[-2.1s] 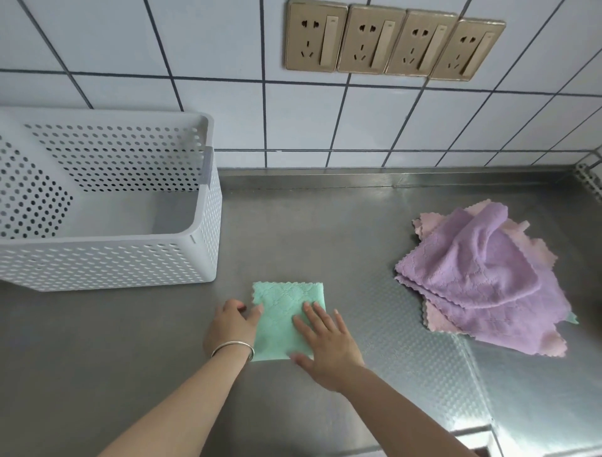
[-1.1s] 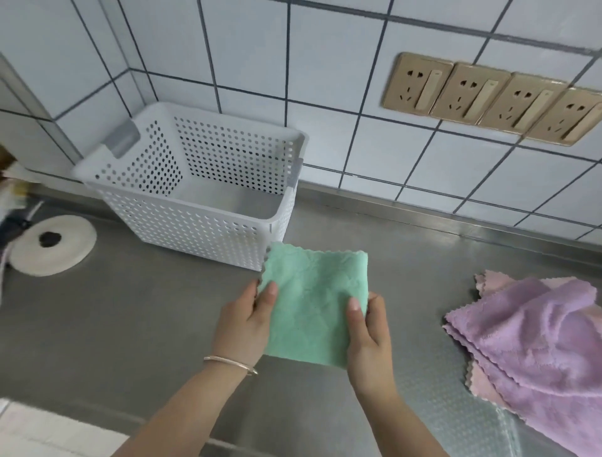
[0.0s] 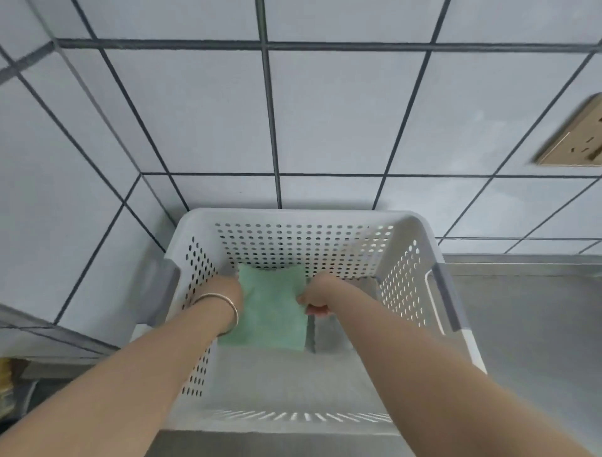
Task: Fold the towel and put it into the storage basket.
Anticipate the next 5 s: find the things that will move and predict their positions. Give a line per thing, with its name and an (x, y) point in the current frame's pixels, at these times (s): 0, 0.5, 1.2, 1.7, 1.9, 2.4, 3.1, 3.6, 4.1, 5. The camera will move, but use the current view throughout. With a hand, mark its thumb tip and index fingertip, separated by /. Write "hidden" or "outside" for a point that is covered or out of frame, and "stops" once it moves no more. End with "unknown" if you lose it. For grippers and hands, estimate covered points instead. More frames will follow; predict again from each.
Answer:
green folded towel: (270, 307) (266, 314) (307, 334) stops
left hand: (229, 292)/(227, 285) (223, 303)/(221, 299) (484, 294)/(471, 302) outside outside outside outside outside outside (489, 433)/(484, 436)
right hand: (303, 299)/(310, 303) (302, 304)/(304, 306) (536, 287)/(511, 279) outside outside outside outside outside outside outside

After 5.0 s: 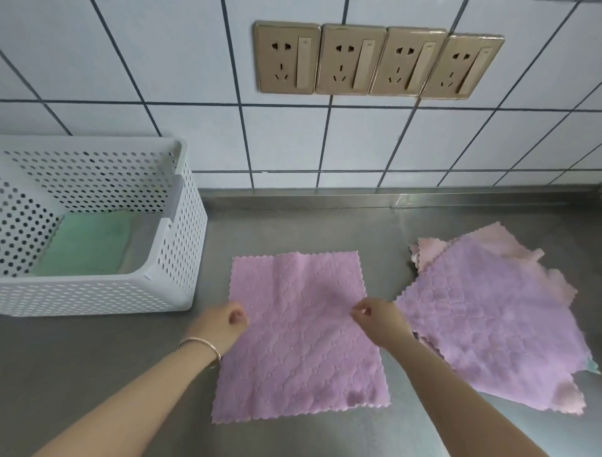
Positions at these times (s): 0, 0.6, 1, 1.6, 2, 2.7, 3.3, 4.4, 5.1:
purple and gray towel: (298, 335) (298, 333) (297, 327) (299, 329) (301, 327) (306, 335) (308, 327) (304, 329) (272, 317)
left hand: (248, 314)/(247, 318) (225, 276)/(224, 279) (253, 321)/(252, 321) (232, 413)/(245, 402) (233, 383)/(235, 386) (238, 310)/(235, 321) (243, 295)/(228, 309) (235, 355)/(224, 334) (297, 297)/(293, 317)
right hand: (352, 308)/(352, 309) (368, 282)/(373, 290) (337, 336)/(339, 327) (365, 409)/(353, 387) (377, 386)/(372, 383) (368, 309)/(374, 321) (368, 299)/(374, 312) (374, 350)/(386, 354) (300, 352)/(294, 348)

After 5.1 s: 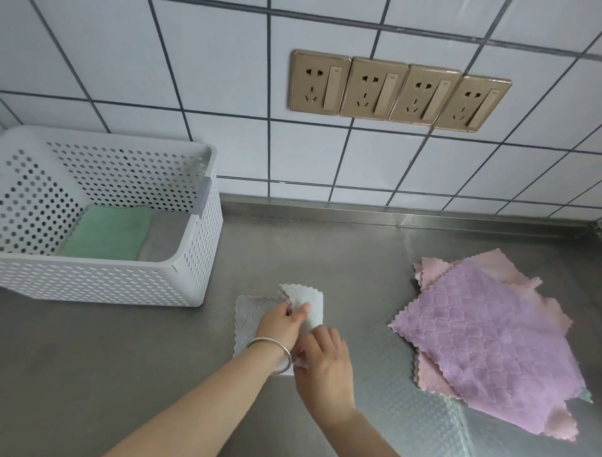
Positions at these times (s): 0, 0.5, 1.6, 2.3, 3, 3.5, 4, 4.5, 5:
purple and gray towel: (280, 320) (271, 334) (282, 351) (79, 207) (156, 221) (172, 234) (158, 233) stops
left hand: (305, 302)/(300, 322) (252, 315)/(248, 324) (253, 345)/(245, 344) (22, 187)/outside (137, 215)/(145, 215) (154, 228)/(164, 229) (145, 210)/(151, 208) (273, 222)/(278, 228) (396, 353)/(406, 346)
right hand: (307, 356)/(301, 351) (290, 383)/(284, 328) (309, 346)/(318, 354) (166, 196)/(174, 208) (190, 210)/(196, 209) (201, 221)/(208, 225) (177, 211)/(185, 211) (281, 241)/(286, 231) (430, 359)/(433, 372)

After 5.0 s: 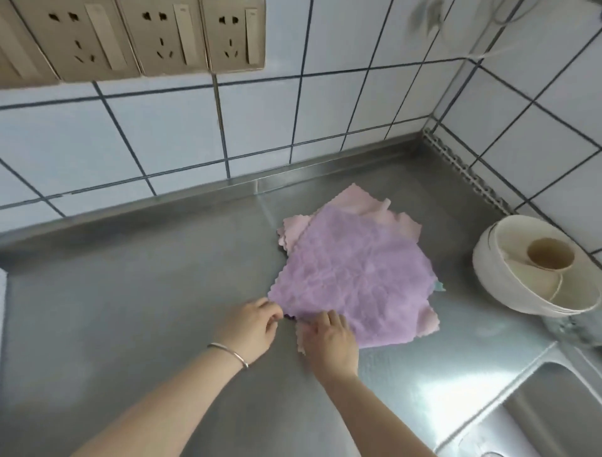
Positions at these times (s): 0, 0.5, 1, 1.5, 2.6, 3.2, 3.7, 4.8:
purple and gray towel: (356, 275) (354, 277) (330, 261) (173, 223) (189, 357) (193, 368) (195, 354) (196, 349)
left hand: (274, 336)/(280, 325) (286, 307)/(293, 309) (249, 271)/(258, 273) outside outside outside (61, 352)/(61, 366) (148, 370)/(127, 348)
right hand: (308, 325)/(315, 335) (341, 326)/(336, 332) (409, 289)/(390, 269) (230, 153)/(225, 161) (272, 422)/(260, 419) (253, 381)/(257, 384) (226, 292)/(229, 301) (237, 339)/(264, 325)

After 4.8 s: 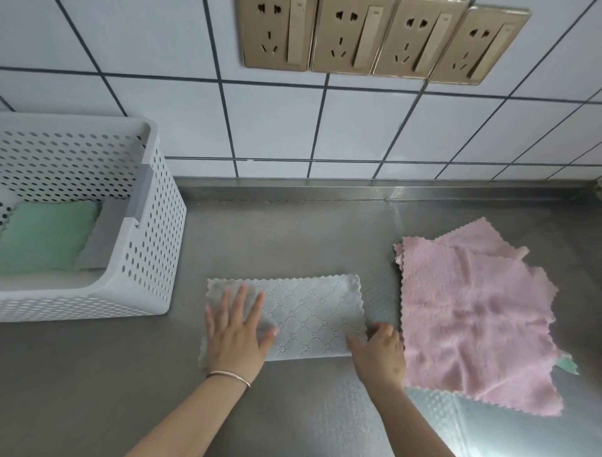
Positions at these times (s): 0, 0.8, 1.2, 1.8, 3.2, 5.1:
purple and gray towel: (287, 318) (258, 307) (252, 315) (249, 316) (31, 218) hidden
left hand: (276, 329)/(258, 301) (278, 295)/(274, 314) (225, 303)/(223, 292) (220, 313)/(204, 299) outside (160, 205)/(173, 199)
right hand: (350, 332)/(374, 329) (274, 347)/(272, 333) (264, 382)/(259, 311) (258, 364)/(255, 312) (56, 172)/(74, 177) (178, 194)/(179, 199)

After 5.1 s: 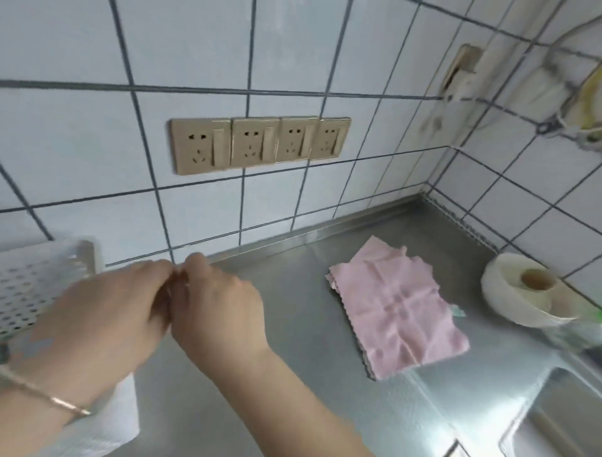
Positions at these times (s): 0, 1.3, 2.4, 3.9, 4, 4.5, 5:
pink and green towel: (395, 311) (439, 291) (309, 330) (286, 375) (286, 372) (287, 370) (279, 377)
left hand: (155, 303)/(168, 294) (394, 321)/(394, 320) (220, 390)/(219, 390) (199, 372)/(199, 374) (200, 371)/(198, 373) (207, 377)/(191, 371) (292, 391)/(274, 372)
right hand: (187, 285)/(195, 287) (445, 327)/(429, 322) (352, 319)/(347, 317) (321, 328)/(319, 330) (323, 327)/(324, 329) (323, 325)/(331, 311) (337, 372)/(341, 362)

